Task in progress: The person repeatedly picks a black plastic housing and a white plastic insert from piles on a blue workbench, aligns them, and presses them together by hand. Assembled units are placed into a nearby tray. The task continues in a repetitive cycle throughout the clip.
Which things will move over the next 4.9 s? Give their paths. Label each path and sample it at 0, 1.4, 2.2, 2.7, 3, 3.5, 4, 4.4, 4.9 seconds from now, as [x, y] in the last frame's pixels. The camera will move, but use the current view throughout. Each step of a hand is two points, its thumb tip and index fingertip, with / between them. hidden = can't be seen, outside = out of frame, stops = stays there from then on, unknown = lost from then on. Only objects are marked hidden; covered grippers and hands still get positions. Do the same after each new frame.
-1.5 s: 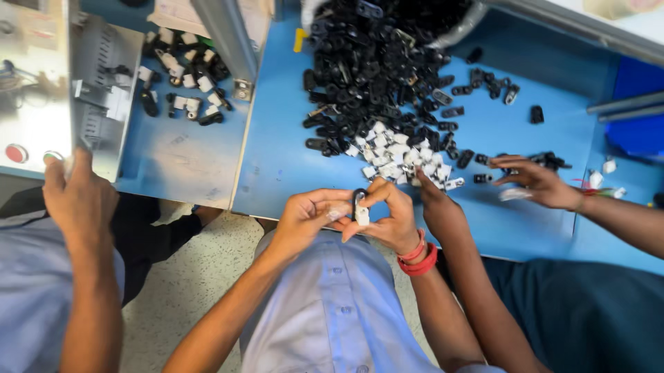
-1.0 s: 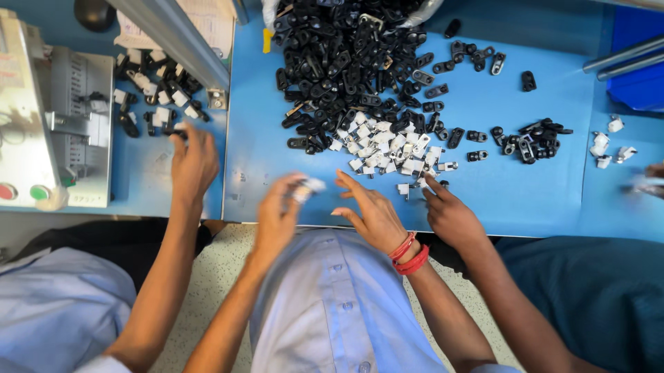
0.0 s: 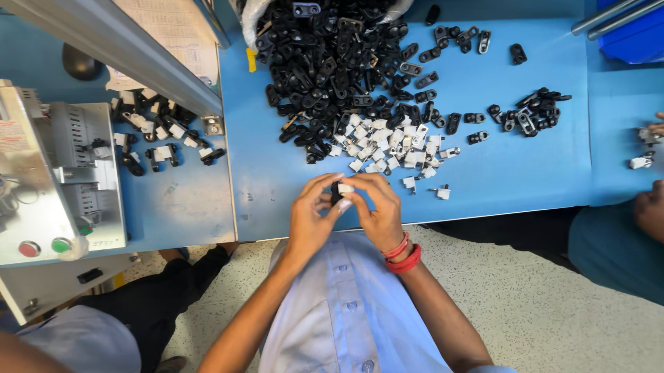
black plastic housing: [336, 193] [337, 222] [369, 214] [362, 209] [357, 222] [396, 213] [342, 203] [237, 149] [243, 152]
white plastic insert: [345, 190] [342, 220] [380, 218] [378, 216] [362, 240] [410, 231] [361, 207] [241, 139] [254, 143]
left hand: [346, 205]/[339, 176] [331, 229]/[326, 218] [347, 222]/[354, 212] [339, 219]/[345, 212] [350, 220]/[351, 217] [382, 226]/[388, 210] [339, 215]/[334, 190] [248, 166]/[231, 146] [327, 159]/[331, 146]
right hand: [351, 194]/[349, 180] [355, 220]/[340, 203] [370, 220]/[387, 209] [369, 213]/[382, 204] [347, 254]/[362, 227] [386, 248]/[405, 218] [353, 216]/[354, 195] [385, 192]/[369, 181] [427, 194]/[441, 182]

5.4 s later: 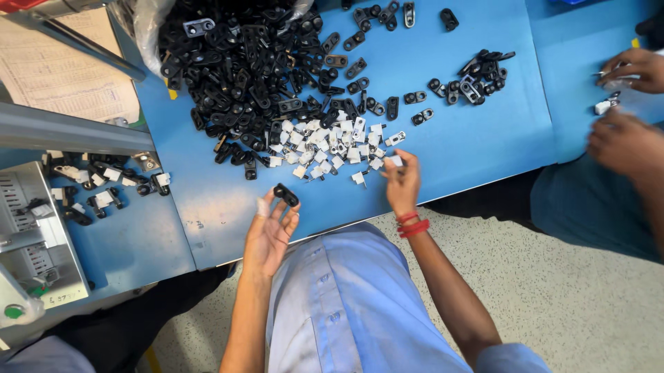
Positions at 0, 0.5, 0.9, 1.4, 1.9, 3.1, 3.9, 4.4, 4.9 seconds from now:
black plastic housing: [286, 195] [256, 214] [275, 213] [315, 240] [308, 225] [310, 218] [254, 241] [237, 237] [199, 212]
white plastic insert: [394, 162] [456, 133] [320, 177] [316, 237] [305, 227] [320, 221] [250, 262] [234, 257] [198, 202]
left hand: [265, 202]/[274, 191] [246, 212]/[250, 195] [261, 217]/[266, 200] [303, 225]/[323, 226] [299, 236]/[294, 226] [286, 230]/[295, 225] [244, 259]/[245, 235] [219, 248]/[226, 240] [188, 228]/[183, 215]
right hand: [379, 161]/[386, 148] [461, 128]/[459, 119] [328, 182]/[327, 170] [327, 231]/[317, 226] [314, 231]/[305, 215] [306, 226]/[321, 214] [234, 284]/[243, 249] [208, 279]/[215, 249] [286, 231]/[280, 202]

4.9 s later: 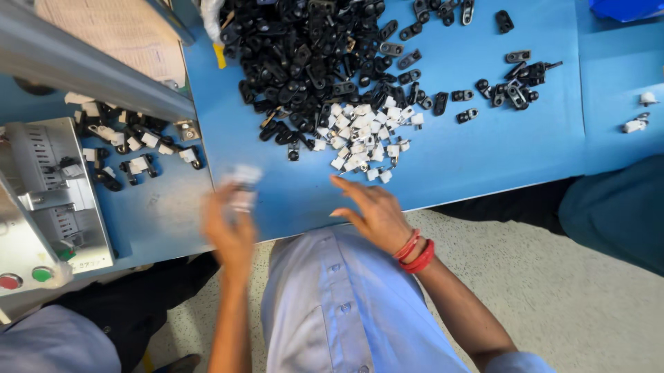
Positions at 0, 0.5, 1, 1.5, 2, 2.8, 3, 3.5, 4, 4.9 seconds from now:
black plastic housing: [245, 184] [191, 170] [191, 170] hidden hidden hidden hidden hidden hidden hidden
white plastic insert: [246, 174] [187, 162] [187, 162] hidden hidden hidden hidden hidden hidden hidden
black plastic housing: [294, 151] [299, 159] [320, 210] [319, 243] [365, 215] [319, 205] [299, 220] [357, 215] [373, 196] [193, 186]
white plastic insert: [386, 176] [391, 183] [327, 208] [321, 233] [371, 225] [336, 213] [310, 237] [365, 234] [389, 203] [184, 188]
white plastic insert: hidden hidden hidden hidden hidden hidden hidden hidden [384, 178] [376, 190]
left hand: [239, 199]/[236, 185] [301, 175]/[306, 156] [306, 213]/[310, 197] [306, 231]/[309, 228] [356, 224]/[359, 208] [301, 213]/[311, 208] [301, 213]/[305, 213] [345, 221]/[351, 212] [361, 216]/[362, 185] [315, 163]/[318, 150]
right hand: [339, 211]/[338, 182] [398, 187]/[393, 178] [332, 212]/[324, 201] [330, 232]/[312, 223] [372, 232]/[378, 209] [320, 212]/[331, 203] [304, 247]/[312, 223] [356, 248]/[367, 219] [378, 215]/[384, 191] [375, 194]/[380, 181]

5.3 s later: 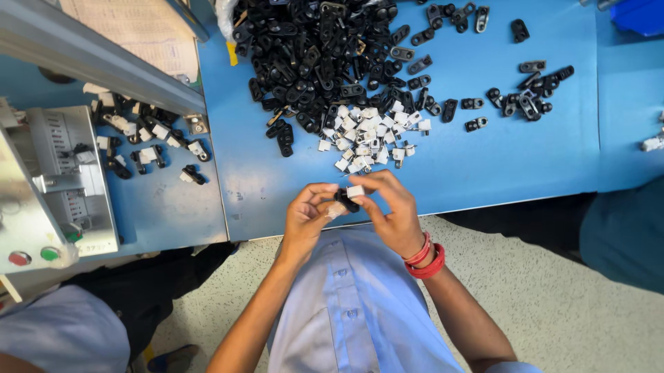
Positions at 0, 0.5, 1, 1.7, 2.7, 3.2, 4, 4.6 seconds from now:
black plastic housing: [347, 200] [333, 253] [324, 221] [344, 228] [314, 231] [351, 216] [185, 176] [187, 176]
white plastic insert: [356, 192] [346, 248] [332, 232] [362, 235] [324, 249] [355, 236] [180, 167] [180, 169]
left hand: [339, 210]/[335, 188] [331, 237]/[345, 230] [323, 231]/[327, 212] [329, 223]/[339, 222] [313, 223]/[322, 221] [342, 228]/[347, 203] [225, 183]/[213, 168] [288, 181]/[269, 162]
right hand: [358, 199]/[355, 178] [356, 241]/[342, 235] [336, 240]/[337, 216] [353, 231]/[360, 222] [325, 257]/[335, 233] [349, 249]/[361, 220] [353, 174]/[364, 162] [359, 178]/[355, 162]

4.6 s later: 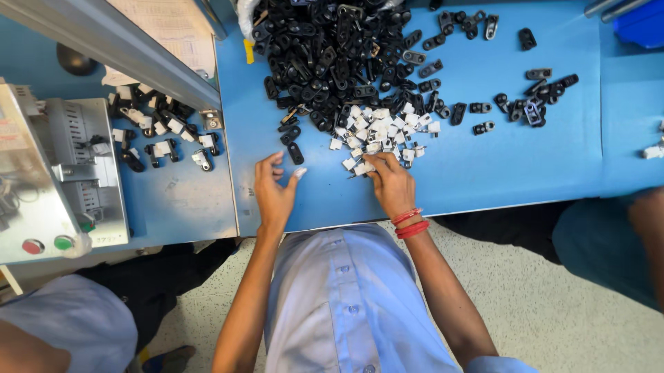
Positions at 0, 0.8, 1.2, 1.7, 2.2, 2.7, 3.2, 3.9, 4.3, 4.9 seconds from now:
black plastic housing: [296, 154] [329, 218] [328, 220] [357, 218] [363, 199] [313, 209] [318, 217] [343, 226] [322, 212] [212, 161]
white plastic insert: [364, 168] [346, 206] [336, 212] [364, 218] [372, 209] [327, 224] [330, 232] [355, 246] [333, 232] [213, 149]
left hand: [299, 175]/[281, 156] [322, 205]/[342, 213] [326, 226]/[320, 210] [350, 220]/[358, 214] [345, 199]/[350, 198] [310, 196]/[308, 199] [313, 193]/[306, 204] [339, 235]/[338, 222] [320, 225]/[322, 201] [211, 177]/[204, 149]
right hand: [369, 173]/[366, 157] [354, 205]/[347, 194] [352, 215]/[335, 199] [357, 229]/[375, 209] [370, 209]/[381, 199] [321, 240]/[328, 212] [321, 242]/[330, 217] [342, 260]/[355, 231] [318, 245]/[334, 218] [337, 184]/[341, 161]

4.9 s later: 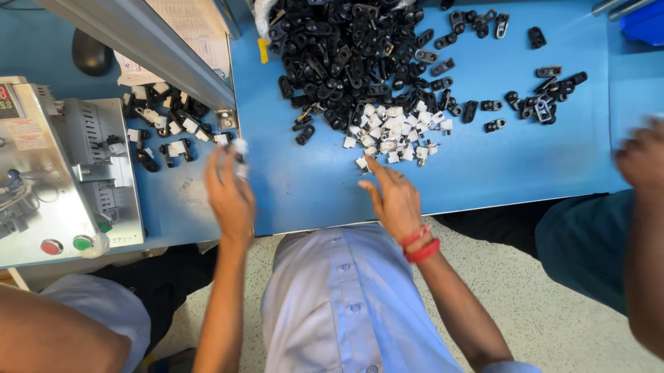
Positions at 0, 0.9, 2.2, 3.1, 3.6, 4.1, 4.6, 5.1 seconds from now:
black plastic housing: [240, 159] [250, 145] [250, 145] [250, 145] [250, 145] hidden hidden hidden
black plastic housing: [304, 135] [357, 182] [398, 201] [360, 199] [379, 204] [396, 193] [370, 188] [340, 187]
white plastic insert: hidden [390, 184] [401, 210] [375, 207] [388, 220] [403, 208] [378, 201] [351, 188]
left hand: [237, 175]/[232, 147] [348, 186]/[345, 167] [391, 214]/[389, 208] [346, 208]/[350, 203] [356, 208]/[366, 196] [379, 207]/[385, 196] [354, 203]/[362, 191] [330, 195]/[337, 177]
right hand: [362, 184]/[366, 161] [396, 188]/[392, 174] [399, 219]/[408, 202] [359, 214]/[376, 201] [378, 232]/[388, 208] [394, 224]/[403, 194] [366, 217]/[377, 189] [348, 197]/[345, 177]

